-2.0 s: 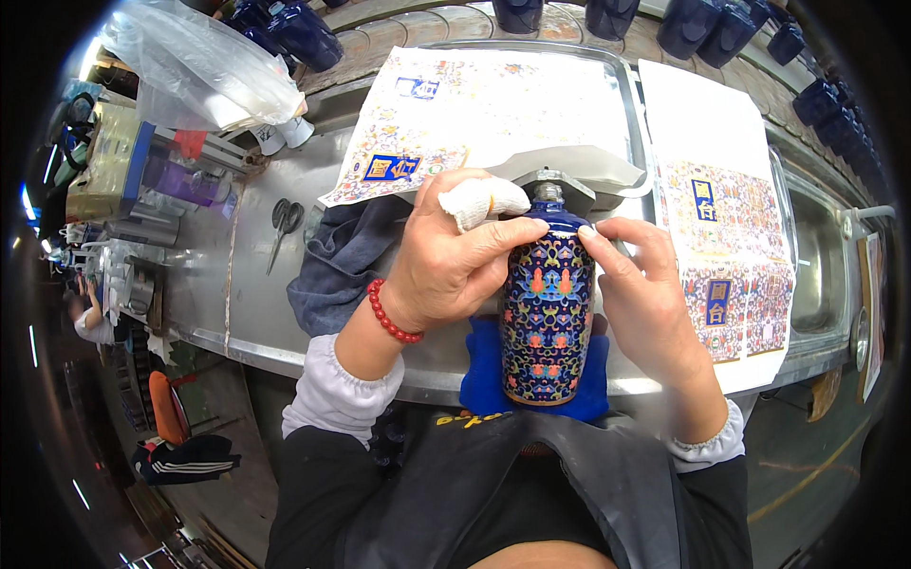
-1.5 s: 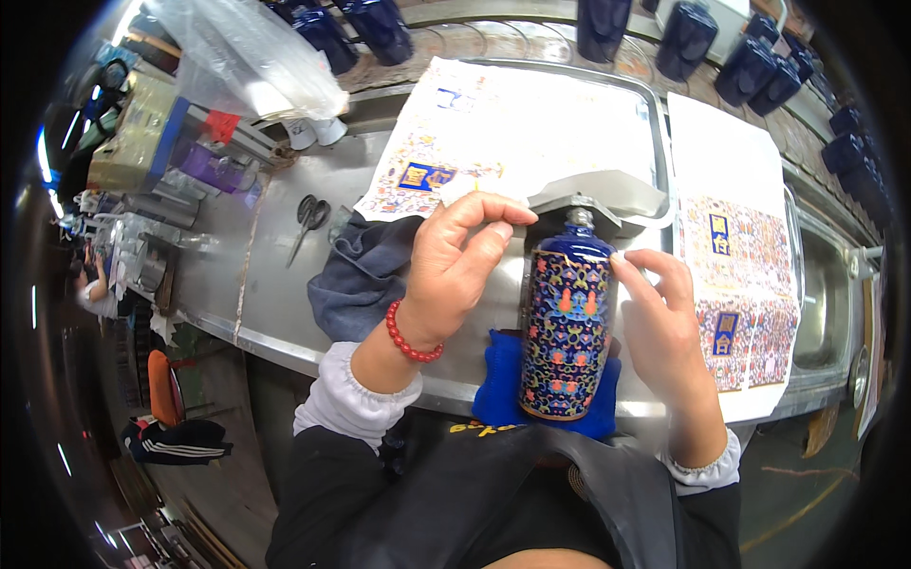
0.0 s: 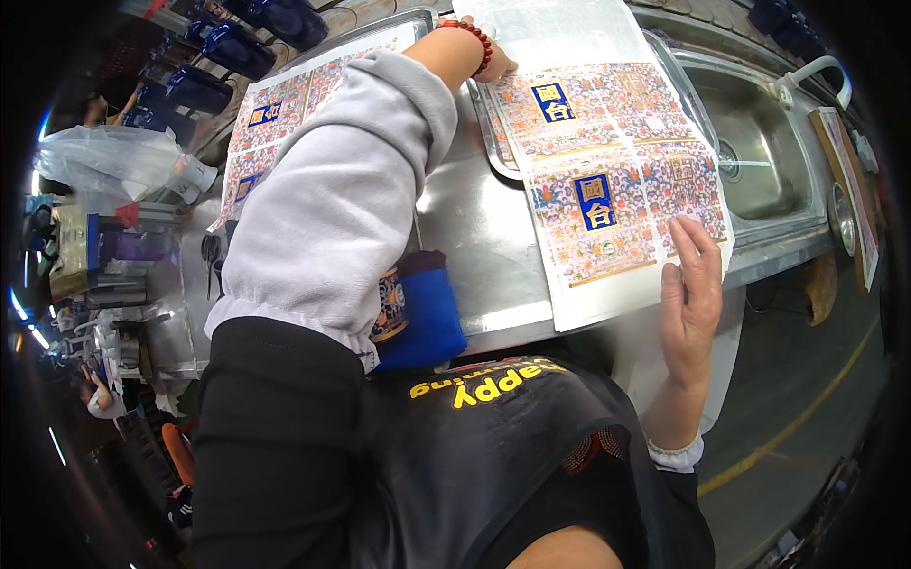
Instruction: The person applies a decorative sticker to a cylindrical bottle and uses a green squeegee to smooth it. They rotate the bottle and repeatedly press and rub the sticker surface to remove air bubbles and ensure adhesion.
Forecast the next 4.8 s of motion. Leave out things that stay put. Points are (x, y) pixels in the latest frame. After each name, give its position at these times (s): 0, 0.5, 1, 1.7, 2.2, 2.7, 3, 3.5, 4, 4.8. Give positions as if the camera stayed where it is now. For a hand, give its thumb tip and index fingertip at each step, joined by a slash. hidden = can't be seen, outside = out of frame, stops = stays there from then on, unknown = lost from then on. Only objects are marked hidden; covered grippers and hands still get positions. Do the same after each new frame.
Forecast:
blue bottle with colorful patterned decal: (389, 303) (389, 303) (371, 252) (384, 255) (394, 255) (394, 256) (388, 255) (397, 256) (395, 257) (401, 250)
green squeegee: hidden hidden hidden (343, 139) (335, 140) (340, 144) (384, 138) hidden hidden hidden
left hand: (504, 62)/(494, 49) (379, 53)/(393, 34) (288, 226)/(298, 195) (297, 216)/(297, 199) (316, 204)/(308, 188) (326, 198)/(312, 180) (319, 192)/(311, 178) (330, 188)/(313, 168) (329, 191)/(315, 167) (380, 290)/(311, 192)
right hand: (673, 265)/(673, 222) (644, 247)/(634, 202) (495, 220)/(456, 180) (327, 139)/(323, 121) (315, 146)/(314, 138) (317, 145)/(322, 137) (377, 118)/(370, 97) (421, 220)/(356, 183) (413, 222)/(353, 185) (414, 229)/(354, 184)

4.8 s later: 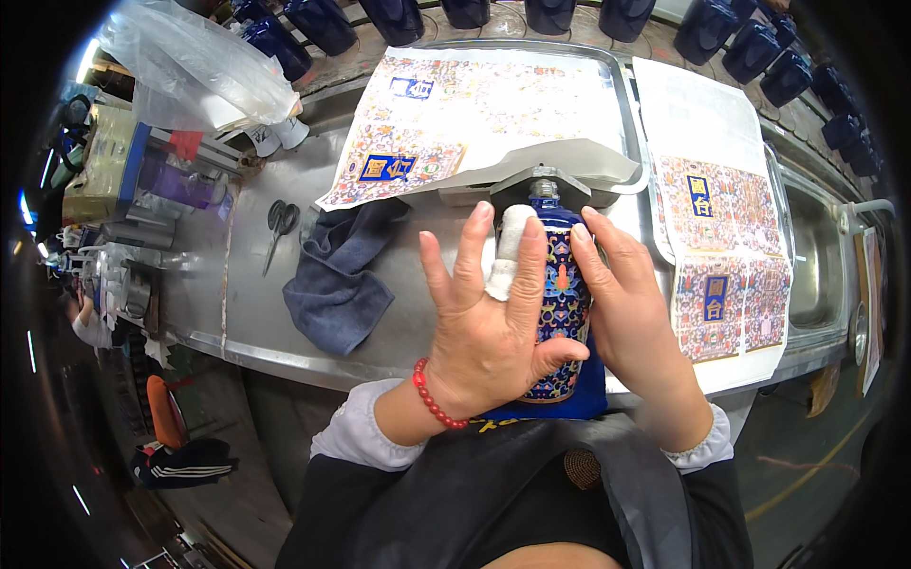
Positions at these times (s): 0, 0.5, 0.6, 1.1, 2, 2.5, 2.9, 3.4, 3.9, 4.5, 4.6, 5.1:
green squeegee: hidden hidden hidden hidden hidden (566, 312) (573, 342) (629, 263) (599, 266) (633, 276) stops
left hand: (593, 356)/(531, 222) (587, 348)/(536, 233) (593, 345)/(547, 234) (570, 322)/(529, 234) (589, 338)/(529, 214) (556, 406)/(524, 312) (561, 393)/(511, 292) (573, 392)/(554, 256) (555, 388)/(541, 315) (539, 413)/(572, 295) (564, 424)/(580, 297) (571, 380)/(562, 266)
right hand: (599, 291)/(573, 231) (595, 288)/(573, 231) (594, 289)/(573, 230) (590, 291)/(569, 232) (594, 291)/(576, 227) (596, 308)/(580, 295) (588, 318)/(568, 311) (627, 260)/(626, 238) (599, 301)/(590, 277) (631, 279)/(631, 257) (631, 278)/(630, 255) (641, 290)/(641, 268)

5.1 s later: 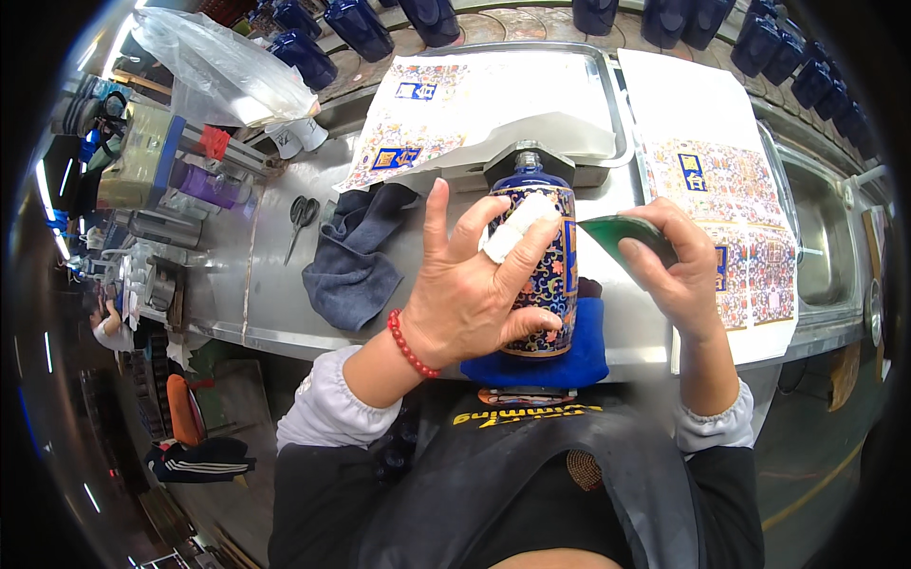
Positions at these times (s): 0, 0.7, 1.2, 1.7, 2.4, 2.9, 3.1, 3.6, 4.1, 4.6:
green squeegee: (622, 240) (573, 224) (553, 269) (509, 273) (562, 221) (581, 240) (607, 215) (629, 241) (620, 259) (582, 236)
left hand: (563, 335)/(546, 224) (550, 355)/(510, 270) (547, 351)/(499, 269) (554, 349)/(489, 270) (548, 352)/(495, 269) (550, 353)/(489, 260) (556, 356)/(491, 250) (541, 377)/(571, 284) (521, 385)/(547, 319) (525, 365)/(493, 294)
right hand: (629, 250)/(627, 228) (588, 257)/(575, 237) (565, 271)/(556, 254) (533, 244)/(519, 226) (556, 210)/(566, 191) (584, 224)/(589, 208) (592, 214)/(598, 194) (627, 232)/(631, 212) (617, 247)/(620, 230) (583, 265)/(571, 239)

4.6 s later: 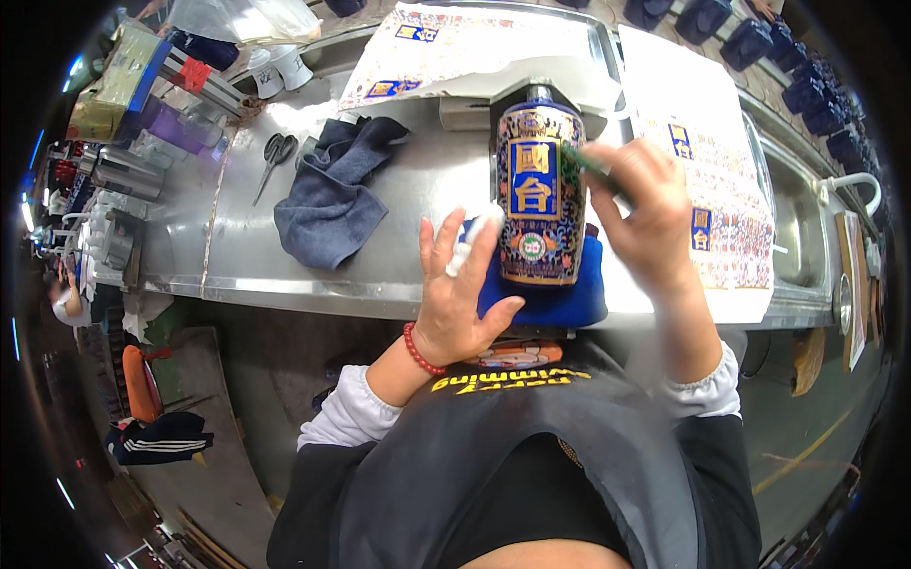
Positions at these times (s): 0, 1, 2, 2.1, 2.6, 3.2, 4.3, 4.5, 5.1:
green squeegee: (592, 169) (586, 160) (608, 187) (609, 187) (601, 191) hidden (575, 207) (591, 88) (594, 168)
left hand: (523, 303)/(495, 224) (546, 295)/(504, 198) (546, 310)/(484, 182) (546, 313)/(485, 178) (561, 281)/(543, 142) (551, 262)/(533, 158) (542, 248)/(514, 124) (534, 245)/(495, 119) (559, 247)/(521, 129)
right hand: (590, 199)/(582, 170) (581, 146)/(592, 120) (611, 171)/(615, 149) (611, 170)/(613, 150) (607, 170)/(607, 155) (579, 211)/(560, 159) (581, 196)/(576, 174) (568, 135)/(564, 102) (599, 148)/(592, 120)

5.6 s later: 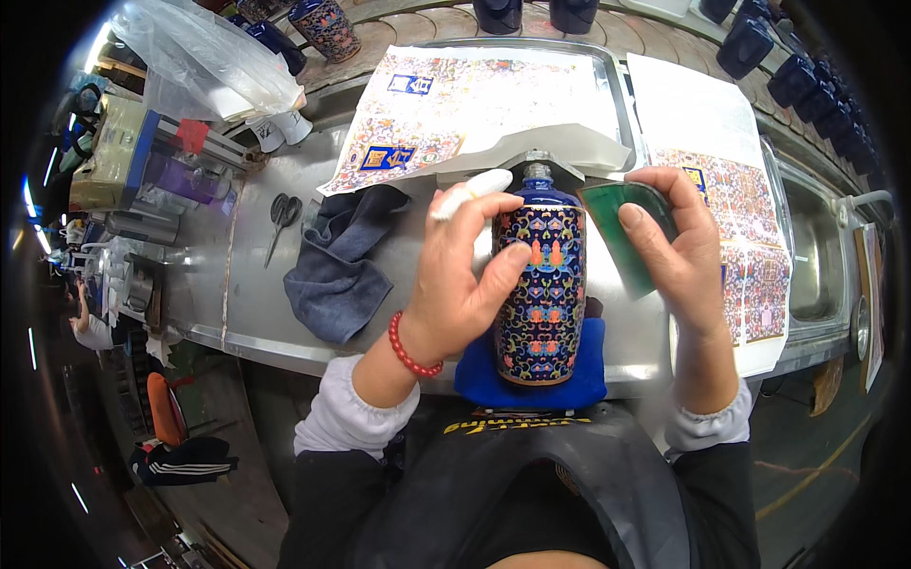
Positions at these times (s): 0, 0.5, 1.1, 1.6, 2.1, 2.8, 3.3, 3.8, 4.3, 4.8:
green squeegee: (626, 230) (609, 185) (584, 174) (546, 182) (538, 190) (537, 190) (536, 191) (605, 142) (610, 160) (588, 164)
left hand: (527, 258)/(510, 205) (515, 220)/(513, 197) (525, 226)/(516, 194) (511, 222)/(504, 195) (508, 223)/(503, 197) (509, 221)/(502, 194) (510, 220)/(505, 198) (532, 232)/(548, 202) (542, 236)/(546, 203) (529, 228)/(532, 189)
right hand: (622, 210)/(624, 180) (600, 196)/(583, 163) (582, 196)/(554, 166) (566, 204)/(533, 187) (545, 201)/(526, 185) (544, 200)/(525, 188) (547, 198)/(527, 186) (601, 153)/(583, 123) (603, 171)/(586, 142) (578, 176)/(560, 150)

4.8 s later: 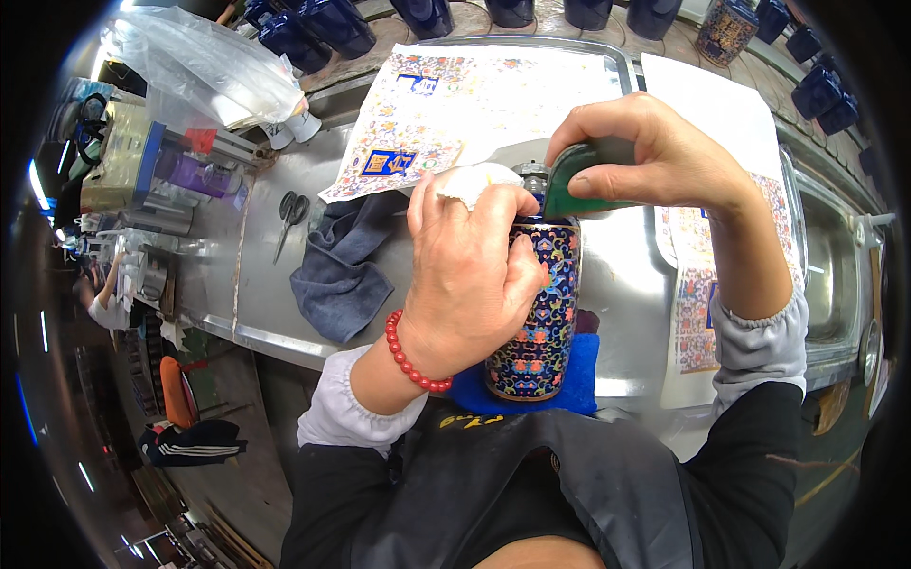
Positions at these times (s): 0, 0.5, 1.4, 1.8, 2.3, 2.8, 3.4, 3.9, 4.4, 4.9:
green squeegee: (585, 181) (581, 177) (585, 176) (583, 180) (573, 189) (572, 195) (577, 199) (586, 197) (646, 215) (616, 208)
left hand: (521, 245)/(525, 205) (515, 247)/(522, 209) (525, 250)/(530, 218) (505, 250)/(508, 223) (506, 253)/(510, 229) (507, 252)/(509, 230) (510, 253)/(511, 232) (520, 262)/(520, 234) (532, 252)/(527, 235) (524, 260)/(532, 234)
right hand: (573, 195)/(557, 164) (574, 198)/(553, 171) (577, 196)/(556, 168) (576, 198)/(554, 175) (568, 208)/(546, 181) (570, 216)/(546, 188) (572, 223)/(550, 194) (585, 222)/(569, 192) (641, 219)/(631, 183) (629, 260)/(584, 222)

